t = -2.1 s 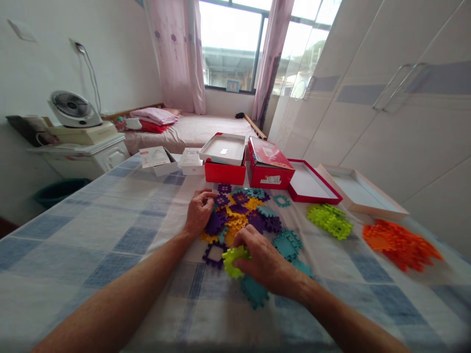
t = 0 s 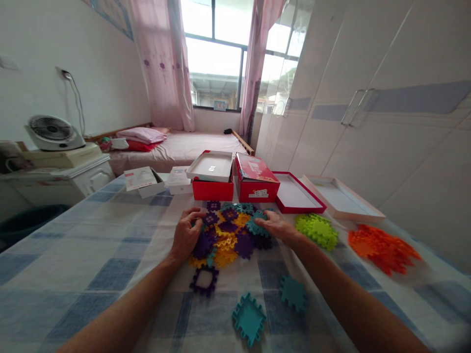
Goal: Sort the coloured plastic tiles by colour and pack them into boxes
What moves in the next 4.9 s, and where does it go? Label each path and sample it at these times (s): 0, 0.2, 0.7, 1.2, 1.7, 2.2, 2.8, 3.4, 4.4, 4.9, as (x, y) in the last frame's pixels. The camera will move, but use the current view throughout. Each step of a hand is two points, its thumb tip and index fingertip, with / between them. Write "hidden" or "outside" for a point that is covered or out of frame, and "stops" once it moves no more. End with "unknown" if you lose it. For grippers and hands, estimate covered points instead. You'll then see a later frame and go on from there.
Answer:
teal patterned tile: (258, 225) (258, 226) (271, 217) (275, 214) (354, 275) (358, 282) (358, 282) hidden hidden hidden
teal open frame tile: (270, 214) (270, 214) (271, 214) (275, 216) (354, 277) (361, 283) hidden hidden hidden hidden
flat solid teal tile: (293, 293) (293, 293) (293, 293) (293, 293) (293, 293) (299, 286) (356, 284) hidden hidden hidden
teal rimmed square tile: (249, 319) (249, 319) (249, 319) (249, 319) (249, 319) (249, 319) (249, 319) (328, 264) hidden hidden
right hand: (254, 220)/(260, 221) (257, 218)/(261, 216) (268, 214)/(271, 213) (274, 215)/(275, 202) (358, 268)/(359, 259) (298, 290)/(293, 268) (339, 282)/(335, 262) (320, 274)/(321, 257) (252, 211)/(251, 210) (250, 215)/(250, 207)

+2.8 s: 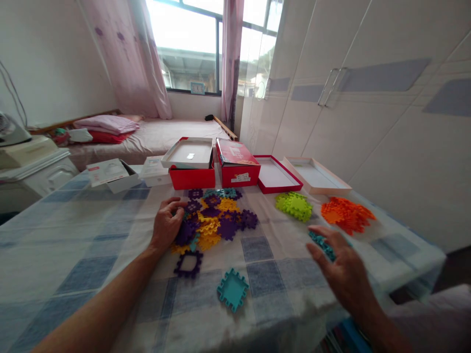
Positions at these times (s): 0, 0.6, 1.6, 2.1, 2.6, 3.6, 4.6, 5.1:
teal rimmed square tile: (233, 289) (301, 232) hidden hidden hidden hidden hidden hidden
bunch of teal tiles: (223, 194) (223, 194) (224, 194) (230, 195) (215, 187) (232, 195) (300, 233) (298, 234)
right hand: (310, 247)/(308, 231) (296, 242)/(297, 228) (235, 195)/(234, 194) (233, 199)/(233, 191) (218, 184)/(219, 189) (234, 195)/(232, 193) (309, 230)/(301, 218) (301, 217)/(300, 209)

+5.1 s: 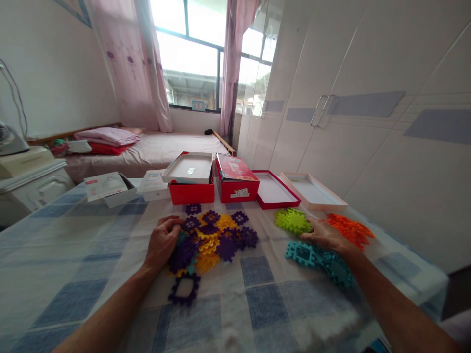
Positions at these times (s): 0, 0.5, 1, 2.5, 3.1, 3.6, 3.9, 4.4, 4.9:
small teal tile: (191, 267) (191, 267) hidden (199, 238) (192, 217) (179, 243) (178, 247) (304, 221) (324, 255)
solid teal tile: (181, 237) (181, 237) (181, 237) (181, 237) (181, 237) (177, 249) (176, 251) (304, 224) (324, 257)
left hand: (181, 225)/(185, 223) (179, 224)/(184, 221) (166, 218)/(175, 216) (163, 214)/(176, 216) (160, 215)/(173, 215) (159, 216)/(169, 214) (158, 215)/(168, 214) (161, 216)/(169, 215) (164, 216)/(171, 215)
right hand: (302, 235)/(299, 226) (282, 224)/(279, 216) (180, 259)/(177, 252) (209, 241)/(199, 239) (198, 215)/(192, 217) (178, 247)/(181, 238) (179, 248)/(180, 241) (307, 221)/(306, 213) (318, 245)/(313, 242)

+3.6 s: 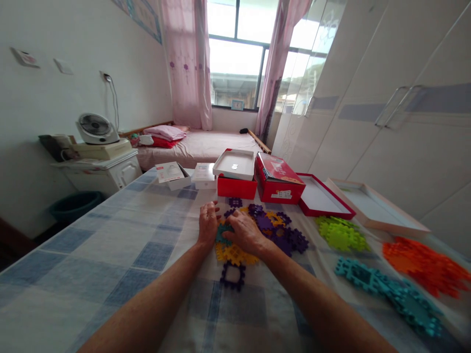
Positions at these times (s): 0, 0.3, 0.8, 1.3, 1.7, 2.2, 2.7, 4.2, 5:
small teal tile: (224, 230) (225, 234) (369, 238) (389, 284) hidden hidden hidden hidden hidden
solid teal tile: (224, 235) (224, 237) (373, 240) (393, 287) hidden hidden hidden hidden hidden
bunch of purple tiles: (296, 240) (296, 240) (296, 240) (296, 240) (296, 240) (301, 243) (286, 255) (290, 210) (298, 214)
left hand: (211, 203)/(217, 203) (211, 202)/(217, 203) (213, 203)/(217, 204) (216, 204)/(219, 204) (216, 203)/(220, 204) (218, 202)/(223, 206) (219, 203)/(224, 207) (263, 237)/(261, 220) (259, 237)/(265, 224)
right hand: (225, 234)/(227, 227) (227, 235)/(227, 229) (378, 238)/(375, 229) (383, 271)/(374, 265) (351, 253)/(342, 244) (299, 245)/(296, 239) (286, 264)/(285, 259) (287, 214)/(290, 208) (300, 215)/(305, 208)

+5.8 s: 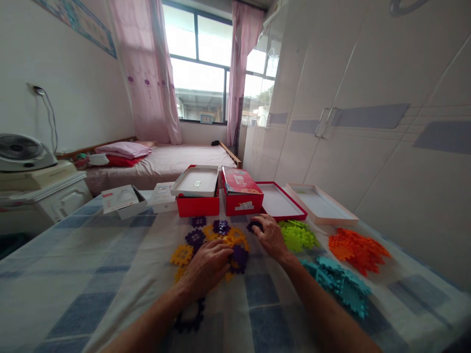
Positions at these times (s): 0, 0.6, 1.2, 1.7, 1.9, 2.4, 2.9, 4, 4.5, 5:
solid purple tile: (238, 257) (241, 258) (249, 248) (260, 225) hidden hidden hidden hidden hidden hidden
purple lattice tiles: (195, 238) (195, 238) (195, 238) (195, 238) (195, 238) (195, 238) (195, 249) (198, 225) (196, 225) (265, 233)
left hand: (226, 263)/(235, 254) (179, 241)/(182, 236) (189, 247)/(192, 241) (188, 246)/(191, 242) (187, 246)/(192, 242) (187, 246)/(191, 237) (181, 247)/(189, 237) (179, 247)/(183, 227) (182, 251)/(187, 223) (181, 243)/(183, 229)
right hand: (254, 227)/(251, 221) (245, 265)/(238, 249) (257, 251)/(250, 238) (263, 226)/(265, 216) (241, 227)/(240, 220) (220, 224)/(224, 215) (201, 265)/(198, 246) (200, 227)/(201, 227) (200, 232)/(198, 228) (269, 232)/(266, 234)

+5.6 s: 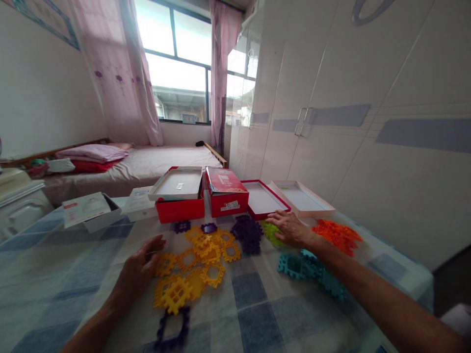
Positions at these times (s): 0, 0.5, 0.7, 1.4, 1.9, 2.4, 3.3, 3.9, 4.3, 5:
purple patterned tile: (209, 228) (209, 228) (209, 228) (208, 228) (186, 222) (178, 225) (162, 331) (171, 331) (189, 342) (249, 251)
purple window tile: (182, 227) (182, 227) (182, 227) (182, 227) (182, 227) (178, 227) (163, 333) (172, 332) (192, 343) (249, 252)
purple open frame tile: (172, 329) (172, 329) (172, 329) (172, 329) (172, 329) (172, 329) (163, 339) (171, 330) (193, 338) (250, 252)
pile of lime green tiles: (274, 232) (279, 227) (286, 223) (294, 229) stops
right hand: (275, 231)/(265, 222) (274, 235)/(267, 227) (281, 233)/(274, 226) (210, 232)/(209, 221) (191, 214)/(193, 219) (183, 226)/(189, 216) (167, 344)/(166, 333) (176, 350)/(177, 340) outside (248, 260)/(245, 251)

